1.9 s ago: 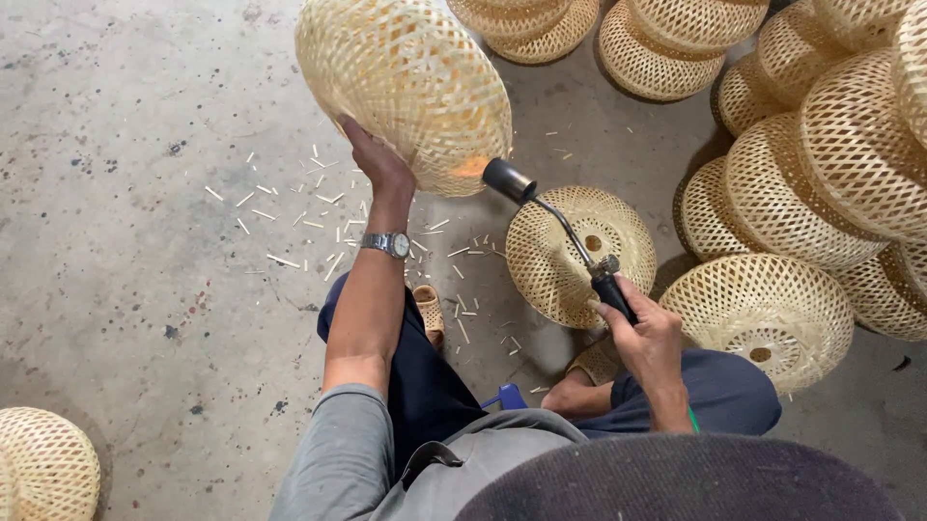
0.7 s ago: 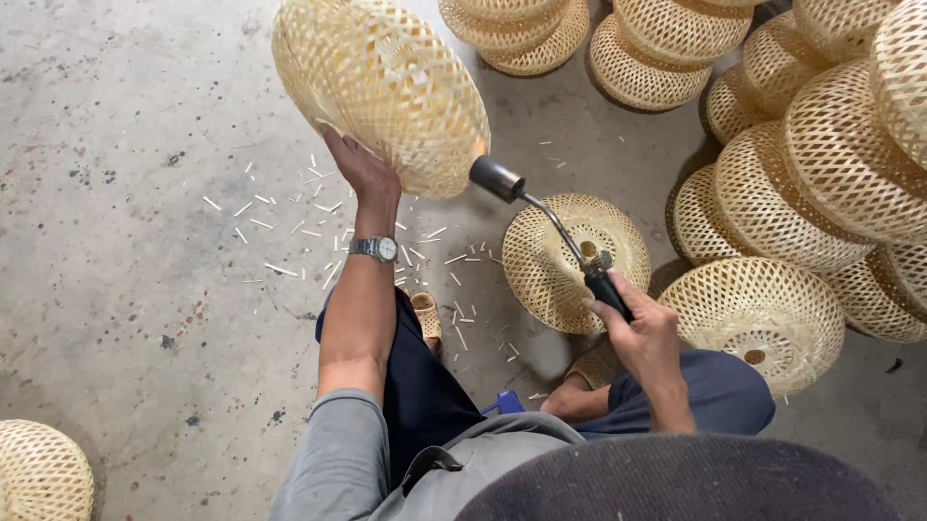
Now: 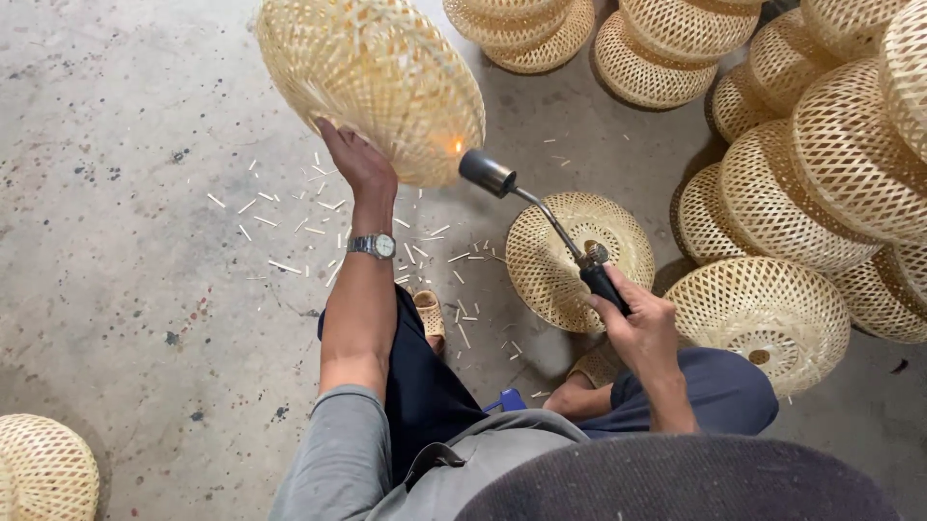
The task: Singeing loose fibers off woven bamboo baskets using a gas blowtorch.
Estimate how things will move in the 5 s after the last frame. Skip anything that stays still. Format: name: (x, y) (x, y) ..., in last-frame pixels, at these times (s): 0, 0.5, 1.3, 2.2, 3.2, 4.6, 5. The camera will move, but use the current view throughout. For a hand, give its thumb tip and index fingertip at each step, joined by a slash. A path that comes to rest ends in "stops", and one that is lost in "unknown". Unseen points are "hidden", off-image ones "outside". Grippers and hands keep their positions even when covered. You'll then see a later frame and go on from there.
round woven bamboo basket: (371, 84) (364, 106) (379, 108) (365, 88) (362, 92) (371, 101) (368, 94)
left hand: (322, 119)/(340, 104) (321, 132)/(327, 108) (317, 122)/(328, 98) (307, 125)/(327, 105) (301, 129)/(311, 111) (332, 136)/(346, 118) (331, 134)/(347, 116)
right hand: (592, 297)/(607, 261) (588, 294)/(606, 258) (595, 294)/(611, 258) (587, 289)/(602, 252) (584, 281)/(602, 244) (580, 281)/(598, 242) (580, 285)/(595, 247)

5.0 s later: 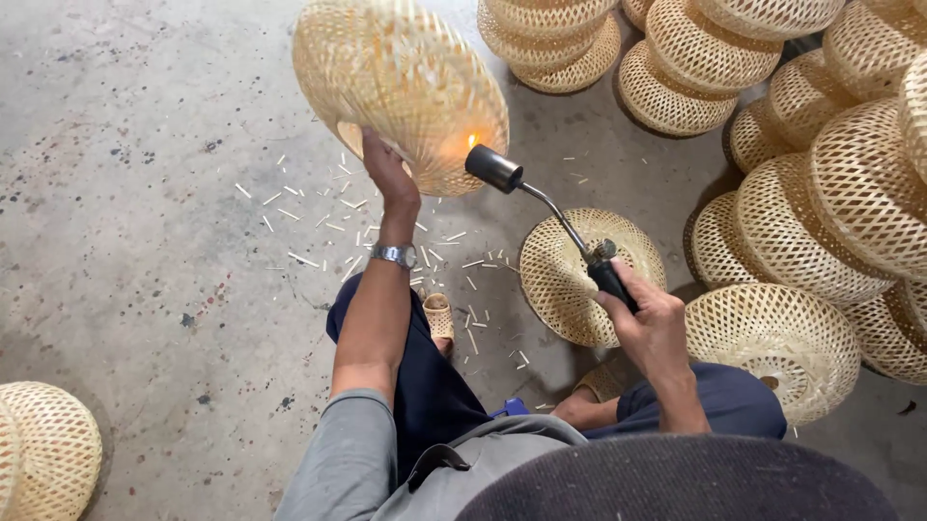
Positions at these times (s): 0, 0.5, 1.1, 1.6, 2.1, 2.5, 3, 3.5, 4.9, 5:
round woven bamboo basket: (401, 94) (406, 101) (395, 77) (409, 71) (435, 71) (478, 154) (473, 188) (459, 173) (456, 121) (453, 122)
gas blowtorch with black handle: (562, 220) (581, 189) (610, 163) (644, 153) (685, 154) (751, 160) (785, 168) (790, 174) (733, 200) (735, 198)
left hand: (362, 130)/(378, 114) (411, 132)/(413, 154) (441, 148)/(429, 144) (451, 162)/(436, 155) (455, 167)/(429, 168) (434, 171)/(435, 125) (389, 155)/(416, 141) (381, 160)/(408, 146) (372, 211)/(398, 193) (371, 209)/(398, 191)
right hand: (599, 292)/(616, 255) (620, 265)/(639, 224) (653, 245)/(676, 198) (697, 237)/(715, 185) (737, 233)/(755, 186) (818, 242)/(823, 197) (855, 253)/(858, 214) (863, 255)/(867, 217) (802, 276)/(799, 239) (809, 273)/(806, 234)

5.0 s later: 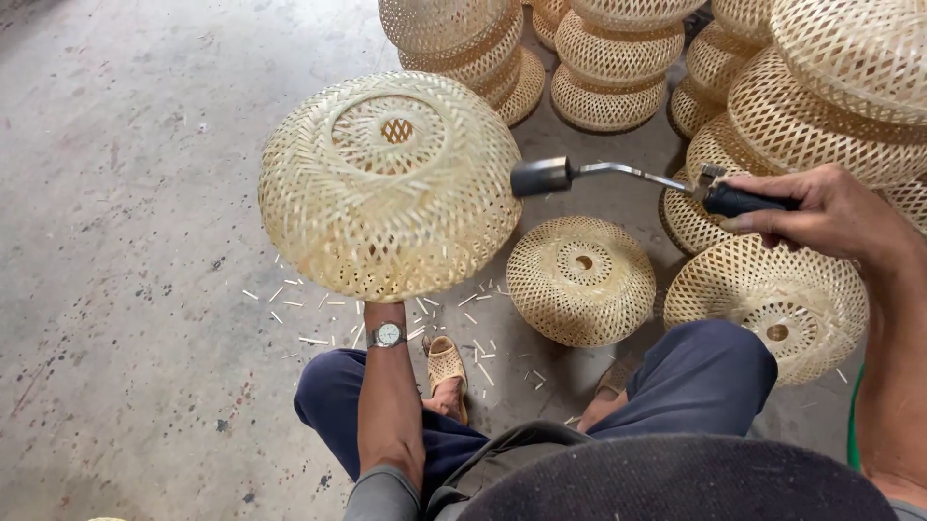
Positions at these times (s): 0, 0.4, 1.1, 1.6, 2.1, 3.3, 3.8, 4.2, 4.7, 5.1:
round woven bamboo basket: (390, 185) (388, 187) (410, 195) (405, 200) (401, 205) (347, 182) (350, 180) (363, 187) (374, 200) (404, 233)
gas blowtorch with black handle: (652, 177) (648, 148) (585, 112) (567, 124) (569, 155) (556, 212) (537, 191) (535, 167) (562, 160) (586, 110)
left hand: (337, 283)/(359, 260) (333, 281)/(354, 256) (312, 279)/(334, 251) (307, 283)/(328, 253) (316, 231)/(337, 200) (294, 237)/(303, 206) (300, 229)/(295, 202) (310, 226)/(302, 203) (312, 224)/(312, 203) (320, 240)/(338, 220)
right hand: (740, 224)/(727, 189) (729, 202)/(720, 162) (674, 161)/(661, 114) (647, 177)/(634, 133) (645, 203)/(634, 157) (626, 268)/(613, 228) (608, 240)/(594, 195) (612, 221)/(600, 177) (647, 208)/(631, 168) (684, 144)/(664, 103)

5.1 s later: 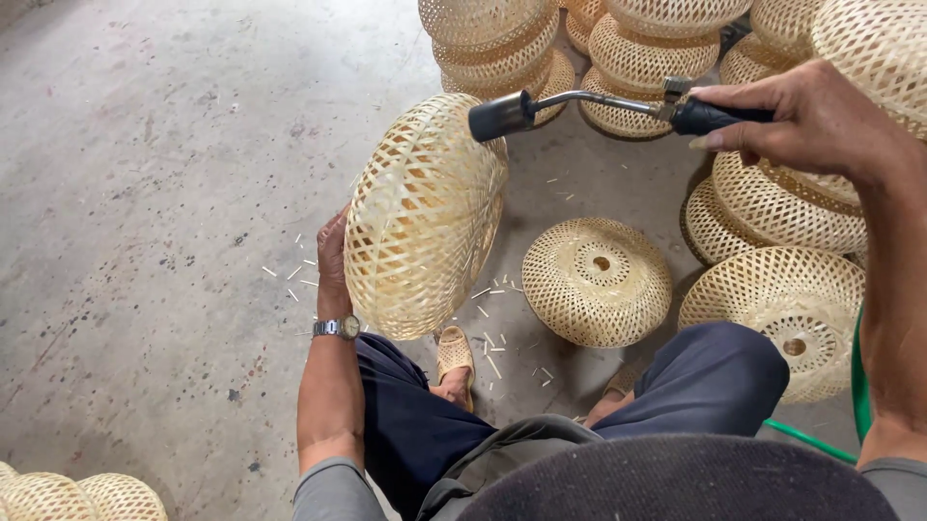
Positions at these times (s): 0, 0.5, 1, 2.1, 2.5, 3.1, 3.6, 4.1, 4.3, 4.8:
round woven bamboo basket: (426, 216) (425, 209) (414, 196) (430, 218) (429, 218) (395, 188) (385, 186) (397, 194) (415, 216) (381, 195)
gas blowtorch with black handle: (620, 103) (623, 121) (612, 162) (634, 92) (634, 106) (629, 181) (574, 208) (565, 212) (557, 156) (606, 186)
left hand: (344, 215)/(363, 198) (347, 224)/(370, 214) (367, 260)/(390, 251) (347, 225)/(370, 220) (349, 238)/(369, 230) (329, 228)/(349, 209) (327, 227)/(339, 203) (332, 220)/(345, 203) (348, 222)/(362, 205) (314, 225)/(342, 214)
right hand: (718, 143)/(701, 99) (710, 175)/(695, 129) (692, 204)/(681, 167) (720, 137)/(709, 101) (720, 146)/(706, 111) (702, 222)/(689, 192) (647, 252)/(631, 220) (647, 245)/(626, 216) (644, 192)/(622, 162) (673, 227)/(662, 200)

